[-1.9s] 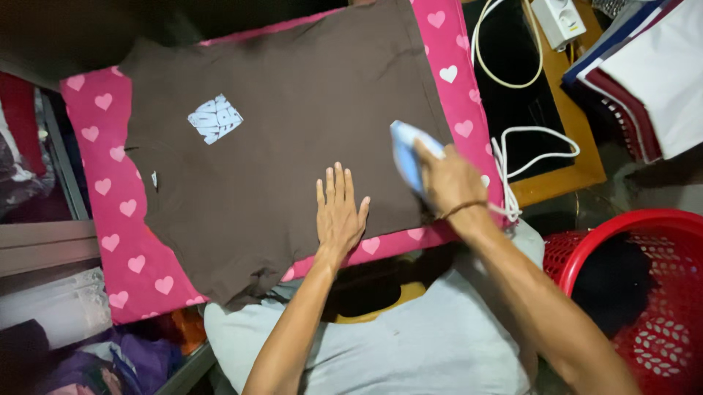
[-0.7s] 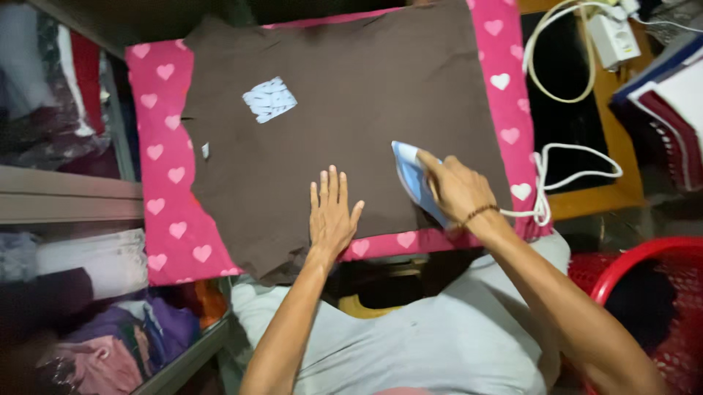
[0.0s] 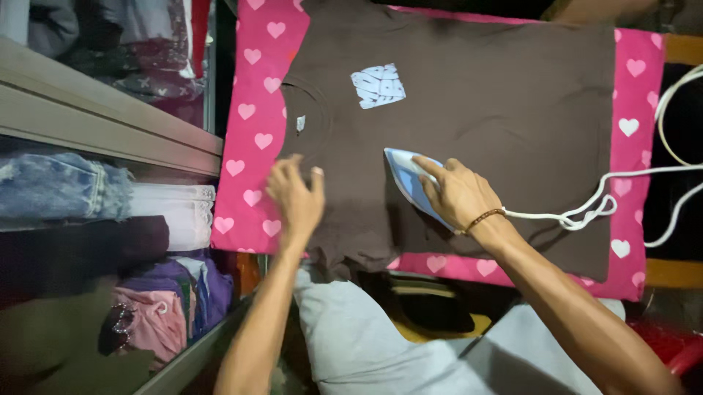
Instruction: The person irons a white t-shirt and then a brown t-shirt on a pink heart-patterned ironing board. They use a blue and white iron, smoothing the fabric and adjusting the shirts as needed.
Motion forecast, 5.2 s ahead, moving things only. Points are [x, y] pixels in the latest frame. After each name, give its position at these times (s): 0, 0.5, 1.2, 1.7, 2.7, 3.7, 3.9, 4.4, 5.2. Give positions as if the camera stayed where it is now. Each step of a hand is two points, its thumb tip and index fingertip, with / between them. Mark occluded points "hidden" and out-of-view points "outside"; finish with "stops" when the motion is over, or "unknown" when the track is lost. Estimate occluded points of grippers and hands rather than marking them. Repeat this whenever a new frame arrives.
blue and white iron: [423, 187] [367, 159] [339, 183] [319, 197] [317, 201] [313, 166] [324, 188] [347, 204] [467, 235]
brown t-shirt: [445, 134] [450, 130] [442, 124] [439, 125] [432, 125] [444, 128] [443, 127] [441, 157] [441, 157]
left hand: [317, 173]/[299, 160] [291, 161]/[283, 162] [280, 157]/[279, 158] [279, 157]/[277, 156] [276, 157]/[274, 156] [283, 156]/[281, 157] [283, 159]/[281, 159] [271, 158]/[269, 159] [371, 212]/[360, 180]
right hand: [423, 180]/[416, 157] [366, 151]/[358, 126] [338, 184]/[324, 159] [315, 201]/[301, 180] [314, 204]/[296, 186] [306, 166]/[298, 144] [318, 194]/[309, 172] [341, 208]/[326, 187] [474, 241]/[459, 214]

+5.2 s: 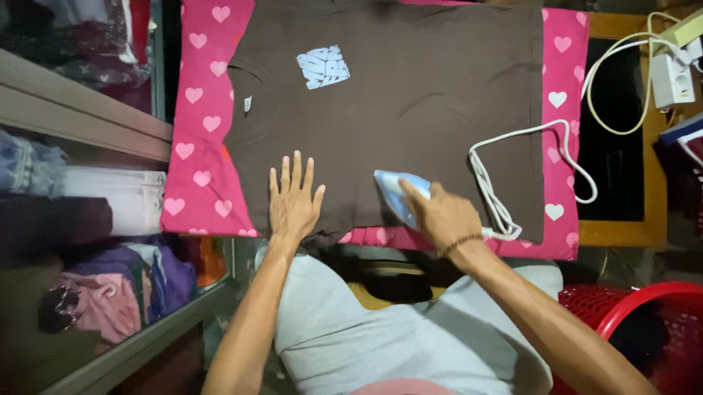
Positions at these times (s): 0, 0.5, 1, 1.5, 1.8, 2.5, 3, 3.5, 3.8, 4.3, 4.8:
blue and white iron: [409, 200] [371, 214] [409, 214] [518, 235] [559, 231] [467, 224] [549, 224] [548, 216] [507, 228] [556, 169] [467, 148]
left hand: [323, 187]/[310, 158] [314, 185]/[306, 160] [334, 184]/[315, 160] [463, 231]/[451, 189] [465, 238]/[456, 199] [405, 221]/[393, 188] [420, 225]/[404, 191] [446, 221]/[436, 183] [440, 204]/[430, 172] [437, 199]/[423, 163] [387, 163]/[367, 131]
right hand: [415, 205]/[400, 181] [371, 218]/[353, 199] [405, 216]/[397, 195] [524, 233]/[526, 213] [565, 218]/[573, 201] [463, 221]/[463, 200] [555, 210]/[564, 192] [554, 207]/[565, 190] [509, 227]/[511, 205] [563, 149]/[574, 137] [471, 143]/[469, 125]

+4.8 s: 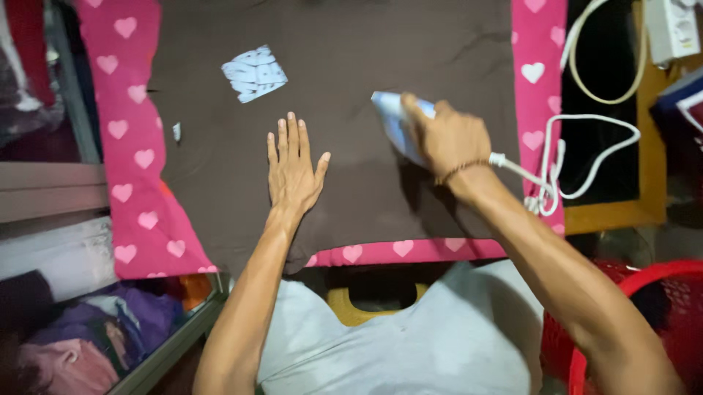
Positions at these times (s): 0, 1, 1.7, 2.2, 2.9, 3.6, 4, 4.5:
blue and white iron: [409, 128] [290, 138] [246, 156] [235, 185] [217, 209] [253, 129] [227, 148] [218, 180]
brown t-shirt: [338, 123] [338, 106] [320, 101] [319, 98] [306, 99] stops
left hand: [328, 154]/[299, 121] [176, 152]/[167, 159] [186, 159]/[181, 158] [184, 158]/[182, 160] [175, 157]/[176, 159] [174, 153]/[175, 158] [180, 154]/[176, 156] [178, 158]/[176, 159]
right hand: [412, 122]/[407, 100] [279, 133]/[277, 105] [241, 157]/[233, 131] [228, 186]/[219, 162] [210, 219]/[193, 200] [238, 119]/[233, 89] [217, 146]/[213, 120] [212, 182]/[204, 158]

